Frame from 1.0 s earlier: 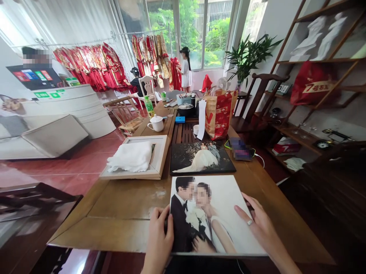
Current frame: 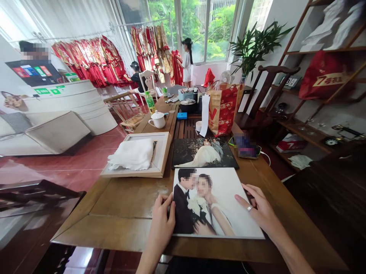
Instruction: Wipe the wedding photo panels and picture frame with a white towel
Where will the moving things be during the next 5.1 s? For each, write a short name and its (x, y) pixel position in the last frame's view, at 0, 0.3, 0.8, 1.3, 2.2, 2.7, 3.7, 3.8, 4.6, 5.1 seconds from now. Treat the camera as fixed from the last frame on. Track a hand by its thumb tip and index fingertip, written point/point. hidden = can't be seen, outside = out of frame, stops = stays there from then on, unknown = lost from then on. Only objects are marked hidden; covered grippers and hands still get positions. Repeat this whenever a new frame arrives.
white folded towel: (132, 155) (132, 155) (132, 153) (129, 147) (173, 187) (172, 188) (200, 193) (195, 187) (196, 186) (209, 199)
left hand: (175, 201)/(179, 195) (170, 203)/(175, 196) (150, 162)/(144, 156) (118, 144)/(124, 139) (179, 205)/(185, 183) (176, 199)/(182, 179) (218, 212)/(219, 184) (212, 201)/(210, 175) (216, 195)/(209, 172) (228, 217)/(225, 188)
right hand: (237, 196)/(239, 184) (241, 197)/(239, 188) (243, 196)/(240, 189) (243, 195)/(242, 188) (234, 178)/(234, 171) (232, 179)/(231, 170) (234, 182)/(231, 170) (234, 181)/(231, 170) (231, 186)/(227, 175) (233, 187)/(224, 176)

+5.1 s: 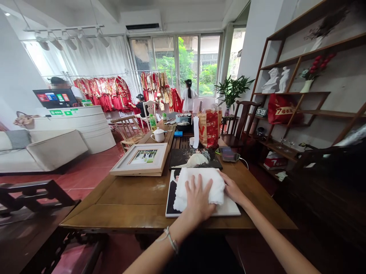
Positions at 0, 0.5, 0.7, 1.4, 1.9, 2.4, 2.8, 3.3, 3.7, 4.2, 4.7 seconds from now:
white folded towel: (199, 188) (184, 193) (190, 188) (202, 185) (202, 202) (204, 185) (208, 212) (181, 185) (192, 201) (179, 192) (186, 179)
left hand: (215, 204)/(212, 180) (197, 209)/(198, 184) (203, 203)/(204, 180) (216, 200)/(216, 179) (219, 226)/(218, 193) (222, 197)/(215, 176) (230, 243)/(224, 201) (193, 197)/(194, 177) (205, 224)/(209, 194) (188, 210)/(195, 186) (198, 192)/(200, 174)

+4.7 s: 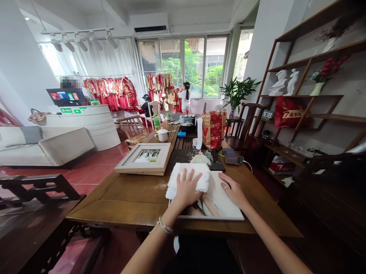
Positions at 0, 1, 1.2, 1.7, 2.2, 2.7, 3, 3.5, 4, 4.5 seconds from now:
white folded towel: (188, 180) (183, 187) (188, 209) (198, 177) (209, 206) (193, 187) (202, 210) (206, 185) (200, 203) (209, 195)
left hand: (200, 193)/(202, 176) (193, 202)/(197, 181) (197, 233)/(205, 201) (214, 190)/(210, 171) (232, 228)/(224, 195) (210, 202)/(205, 178) (222, 240)/(220, 200) (226, 199)/(217, 176) (218, 225)/(214, 192) (229, 212)/(221, 185)

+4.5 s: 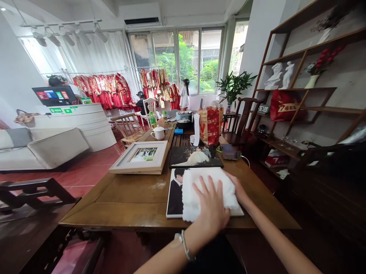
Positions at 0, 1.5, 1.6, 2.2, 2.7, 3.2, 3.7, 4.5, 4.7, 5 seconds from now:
white folded towel: (209, 192) (183, 177) (182, 179) (184, 177) (187, 203) (183, 175) (183, 199) (199, 204) (197, 182) (198, 177)
left hand: (229, 208)/(220, 181) (196, 187)/(194, 168) (196, 188)/(194, 169) (198, 189)/(198, 171) (198, 226)/(205, 195) (194, 183)/(197, 169) (194, 218)/(203, 191) (216, 229)/(217, 193) (214, 196)/(211, 173) (214, 191)/(212, 170)

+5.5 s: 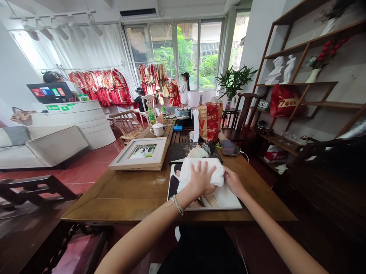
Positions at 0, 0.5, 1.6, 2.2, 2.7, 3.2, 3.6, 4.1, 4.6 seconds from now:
white folded towel: (201, 174) (210, 208) (197, 195) (195, 175) (200, 162) (190, 186) (177, 173) (180, 203) (183, 169)
left hand: (216, 187)/(215, 168) (231, 237)/(226, 195) (214, 218)/(213, 184) (207, 191)/(211, 171) (211, 168)/(213, 161) (200, 206)/(210, 183) (189, 184)/(194, 168) (186, 225)/(200, 193) (199, 175)/(196, 161)

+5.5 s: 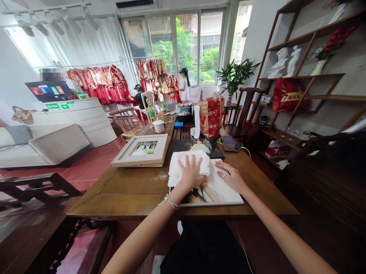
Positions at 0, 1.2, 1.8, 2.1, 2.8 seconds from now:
white folded towel: (189, 167) (210, 202) (183, 184) (202, 193) (190, 197)
left hand: (205, 177)/(202, 159) (236, 228)/(224, 189) (199, 197)/(198, 172) (220, 216)/(221, 184) (204, 217)/(206, 185)

